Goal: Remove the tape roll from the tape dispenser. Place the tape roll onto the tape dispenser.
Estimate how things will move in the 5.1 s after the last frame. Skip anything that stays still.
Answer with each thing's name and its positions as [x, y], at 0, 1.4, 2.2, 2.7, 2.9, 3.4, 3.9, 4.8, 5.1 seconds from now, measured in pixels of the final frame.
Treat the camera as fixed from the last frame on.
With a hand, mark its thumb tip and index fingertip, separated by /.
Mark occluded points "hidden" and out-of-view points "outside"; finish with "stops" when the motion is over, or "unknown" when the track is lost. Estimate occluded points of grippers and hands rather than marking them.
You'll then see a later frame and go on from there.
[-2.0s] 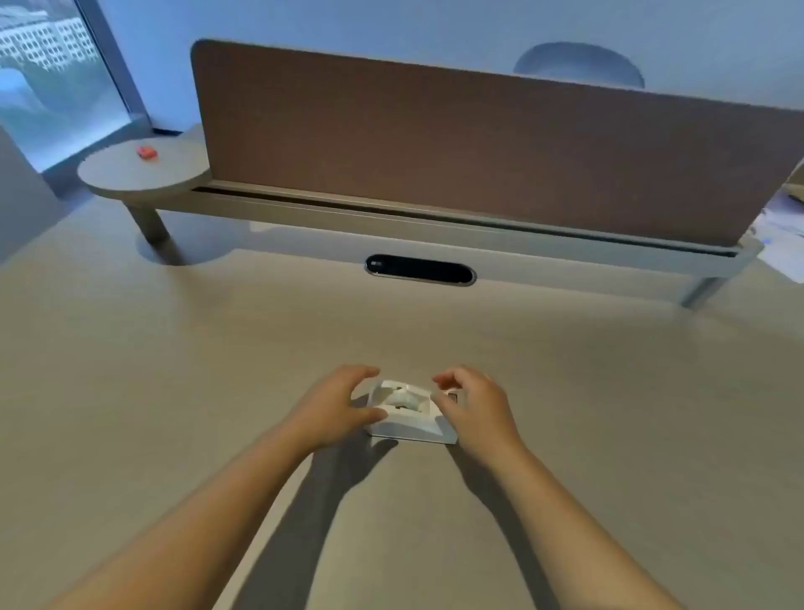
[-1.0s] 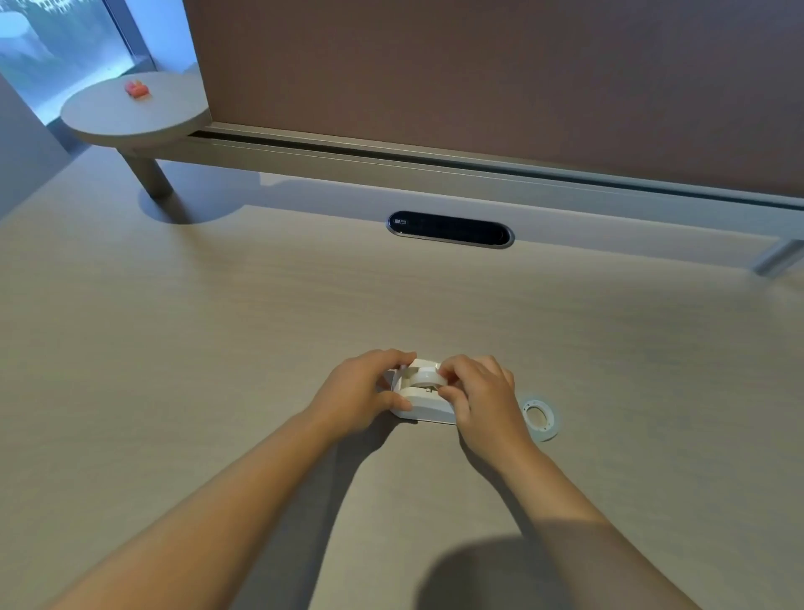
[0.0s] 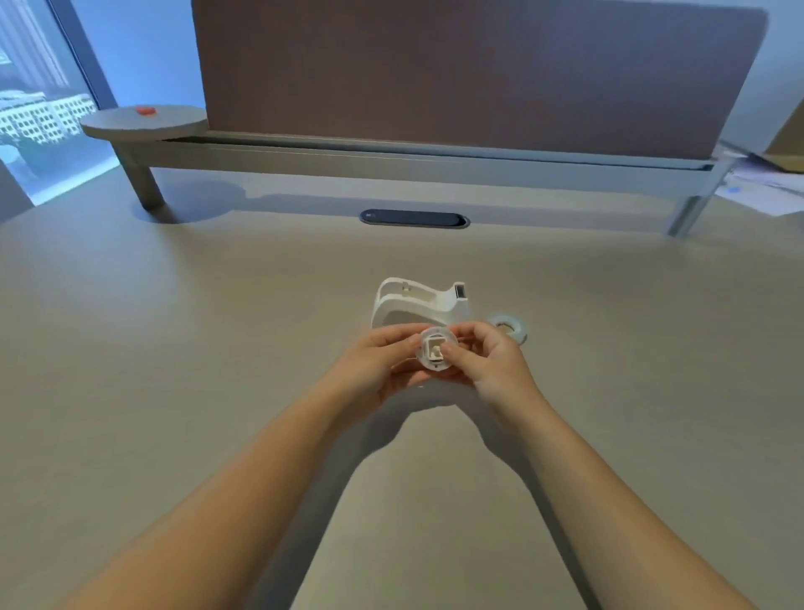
thin white tape roll: [436, 348] [483, 378] stops
thick pale blue tape roll: [507, 331] [503, 318] [461, 344] [466, 346] [469, 349] [473, 348] [472, 347] [464, 343] [464, 344]
small white square spindle: [436, 350] [446, 338] [460, 346] [465, 349] [467, 351] [471, 352] [471, 349] [463, 345] [464, 346]
left hand: [430, 337]/[451, 334] [443, 328]/[449, 323] [452, 335]/[466, 336] [454, 335]/[472, 334] [458, 335]/[475, 335] [462, 337]/[480, 326] [461, 334]/[472, 343] [454, 331]/[470, 328] [458, 335]/[470, 330]
right hand: [433, 340]/[437, 336] [490, 328]/[496, 319] [440, 361]/[458, 311] [458, 338]/[460, 332] [460, 337]/[461, 331] [463, 340]/[468, 334] [454, 337]/[458, 327] [465, 334]/[463, 338] [464, 333]/[468, 338]

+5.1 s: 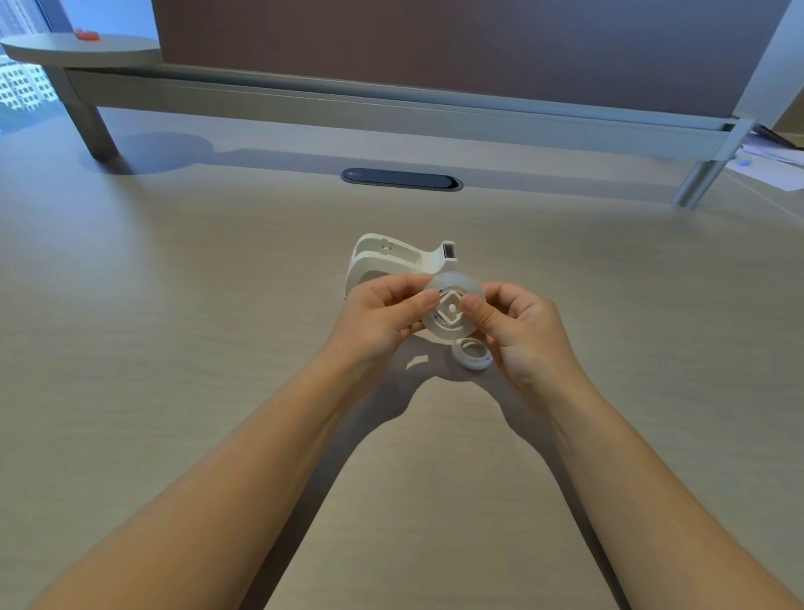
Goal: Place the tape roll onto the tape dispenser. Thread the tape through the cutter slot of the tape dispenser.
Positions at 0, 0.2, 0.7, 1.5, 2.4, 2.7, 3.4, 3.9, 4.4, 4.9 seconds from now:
thick pale blue tape roll: [451, 306] [450, 304] [448, 302] [385, 227] [389, 247] stops
small white square spindle: [450, 308] [448, 308] [444, 306] [384, 230] [386, 252] stops
left hand: [443, 294]/[458, 288] [442, 292]/[456, 286] [440, 291]/[453, 284] [376, 216]/[377, 215] [379, 239]/[382, 231] [380, 225]/[393, 236] [369, 222]/[374, 224] [371, 246]/[371, 235] stops
right hand: [451, 294]/[455, 299] [450, 295]/[455, 300] [443, 294]/[450, 296] [406, 274]/[420, 231] [404, 273]/[413, 241] [404, 273]/[412, 242] [393, 224]/[385, 237] [415, 225]/[408, 243] [420, 226]/[408, 243] [422, 239]/[421, 260]

